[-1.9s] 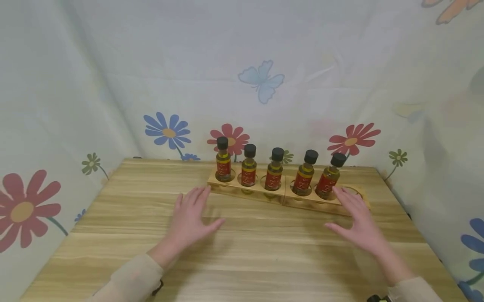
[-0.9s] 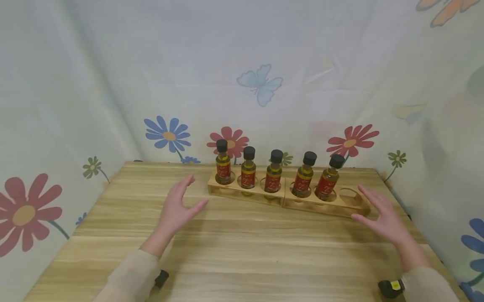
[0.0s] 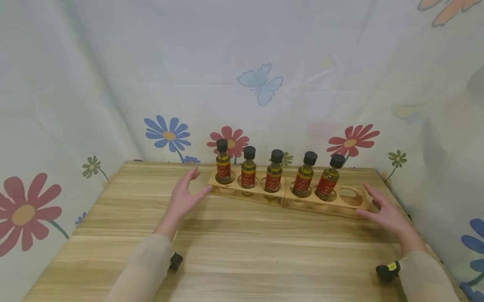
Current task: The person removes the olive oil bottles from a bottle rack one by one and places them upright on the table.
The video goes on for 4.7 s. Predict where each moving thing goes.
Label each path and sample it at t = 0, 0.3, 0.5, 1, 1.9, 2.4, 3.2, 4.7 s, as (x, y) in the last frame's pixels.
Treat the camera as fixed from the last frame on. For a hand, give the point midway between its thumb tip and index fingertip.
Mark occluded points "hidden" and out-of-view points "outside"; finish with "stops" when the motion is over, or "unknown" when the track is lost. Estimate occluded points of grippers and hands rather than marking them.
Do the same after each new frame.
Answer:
left hand: (201, 175) (203, 171) (204, 169) (209, 166) (214, 158) (218, 152) (219, 146) (213, 141)

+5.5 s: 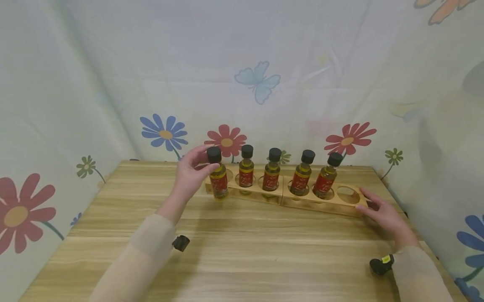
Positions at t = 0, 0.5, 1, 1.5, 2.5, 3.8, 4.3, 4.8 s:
olive oil bottle with red label: (218, 174) (210, 185) (192, 188) (172, 185) (155, 187) stops
left hand: (212, 155) (205, 166) (186, 168) (164, 163) (147, 164) (146, 167) (137, 160) (135, 152)

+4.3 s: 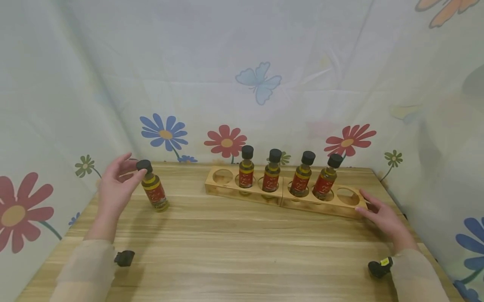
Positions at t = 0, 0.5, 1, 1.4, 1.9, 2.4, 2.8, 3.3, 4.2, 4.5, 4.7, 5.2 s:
left hand: (137, 160) (135, 152) (154, 152) (178, 160) (201, 171) (216, 173) (225, 169) (235, 159) (246, 151) (244, 152) (244, 153) (239, 150)

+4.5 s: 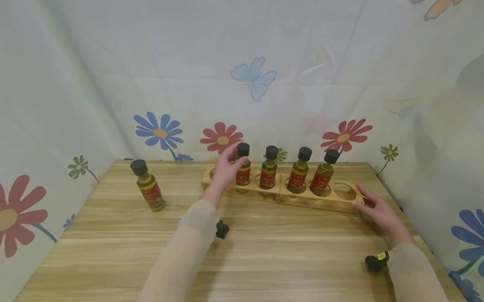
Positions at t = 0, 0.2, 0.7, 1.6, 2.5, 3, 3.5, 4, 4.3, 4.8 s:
olive oil bottle with red label: (243, 167) (242, 168) (240, 165) (229, 162) (213, 176) (201, 183) (186, 188) (170, 196) (161, 200) (145, 204)
left hand: (241, 149) (240, 150) (235, 148) (222, 144) (206, 155) (194, 162) (178, 167) (160, 174) (152, 178) (136, 183)

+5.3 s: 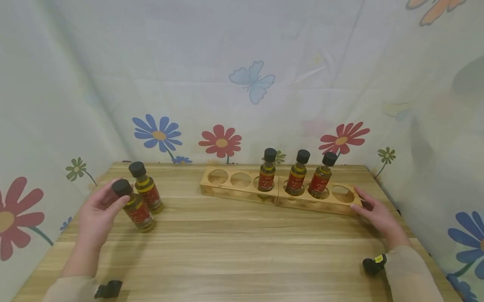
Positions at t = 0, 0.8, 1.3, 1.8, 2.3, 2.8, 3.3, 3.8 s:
left hand: (125, 187) (126, 186) (120, 182) (113, 174) (147, 179) (182, 187) (207, 189) (229, 184)

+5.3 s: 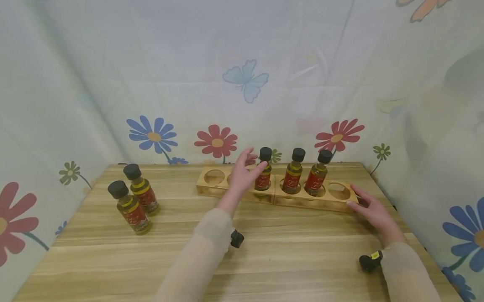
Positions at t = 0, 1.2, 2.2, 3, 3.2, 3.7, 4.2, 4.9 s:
olive oil bottle with red label: (263, 171) (263, 168) (253, 174) (213, 183) (205, 186) (185, 189) (176, 189) (171, 192)
left hand: (255, 154) (260, 150) (246, 154) (206, 164) (197, 165) (177, 168) (166, 168) (160, 170)

